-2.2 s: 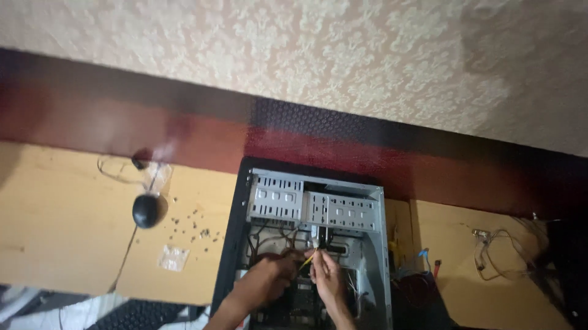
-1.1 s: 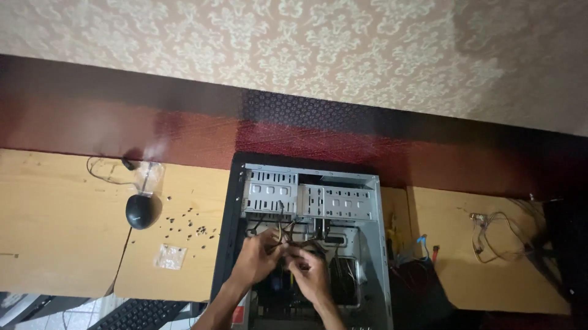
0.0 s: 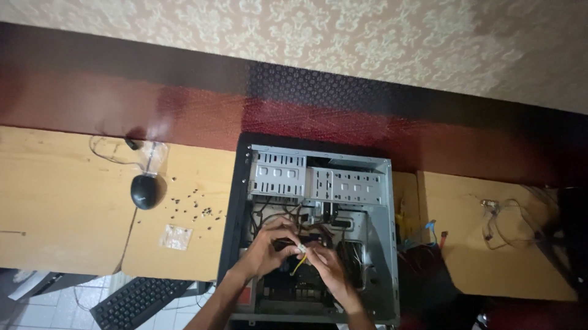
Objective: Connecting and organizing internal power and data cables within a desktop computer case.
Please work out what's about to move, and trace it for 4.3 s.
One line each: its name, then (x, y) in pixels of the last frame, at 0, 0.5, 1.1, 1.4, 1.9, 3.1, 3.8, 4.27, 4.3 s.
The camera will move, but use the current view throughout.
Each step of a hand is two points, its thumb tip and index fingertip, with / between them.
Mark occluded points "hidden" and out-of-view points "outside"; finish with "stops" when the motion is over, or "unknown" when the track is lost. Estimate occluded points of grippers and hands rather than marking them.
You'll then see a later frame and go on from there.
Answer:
yellow and black power cable bundle: (300, 255) (293, 245) (287, 238) (286, 238) (287, 238) (288, 237) (279, 227) stops
left hand: (304, 250)/(301, 247) (289, 246)/(300, 245) (293, 240)/(296, 237) (293, 238)/(294, 236) (293, 239)/(297, 236) (290, 241)/(297, 235) (268, 231)/(284, 220) stops
right hand: (308, 249)/(299, 260) (305, 259)/(308, 263) (306, 278)/(302, 266) (307, 278)/(307, 272) (304, 284)/(309, 278) (308, 275)/(309, 282) (275, 276)/(276, 273) (285, 256)/(285, 261) (288, 254)/(291, 262)

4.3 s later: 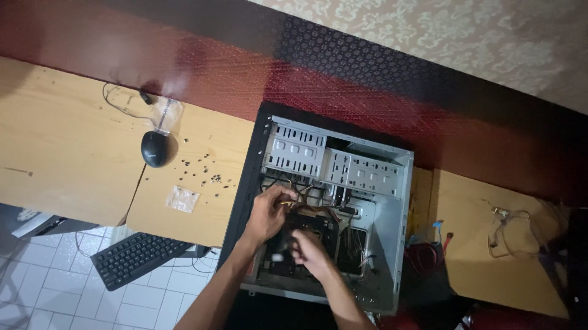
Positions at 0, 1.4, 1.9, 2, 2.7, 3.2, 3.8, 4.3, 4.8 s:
yellow and black power cable bundle: (288, 204) (283, 204) (281, 202) (280, 202) (280, 195) stops
thin multicolored CPU fan cable: (285, 248) (300, 257) (314, 221) (316, 219) (304, 259) (305, 247) (289, 219) (288, 222) (291, 224)
left hand: (282, 206)/(295, 197) (282, 201)/(291, 199) (280, 197)/(288, 195) (279, 198)/(286, 195) (278, 190)/(288, 189) (275, 191)/(287, 190) (275, 193)/(287, 191) (275, 192)/(289, 190) (276, 196)/(289, 193)
right hand: (292, 232)/(294, 240) (299, 260)/(301, 265) (322, 229)/(317, 231) (327, 223)/(320, 226) (311, 273)/(307, 273) (312, 259)/(311, 262) (289, 218)/(288, 219) (293, 222)/(286, 216) (293, 220)/(300, 227)

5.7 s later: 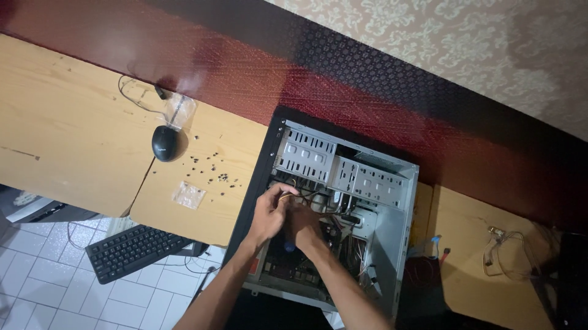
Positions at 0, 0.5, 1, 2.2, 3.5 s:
yellow and black power cable bundle: (286, 195) (286, 196) (285, 196) (287, 195) (294, 207)
left hand: (285, 196)/(297, 193) (287, 196)/(300, 193) (287, 195)/(298, 192) (288, 195)/(298, 192) (272, 218)/(267, 214)
right hand: (282, 207)/(285, 218) (292, 210)/(292, 212) (287, 214)/(288, 214) (281, 219)/(287, 213) (304, 237)/(303, 234)

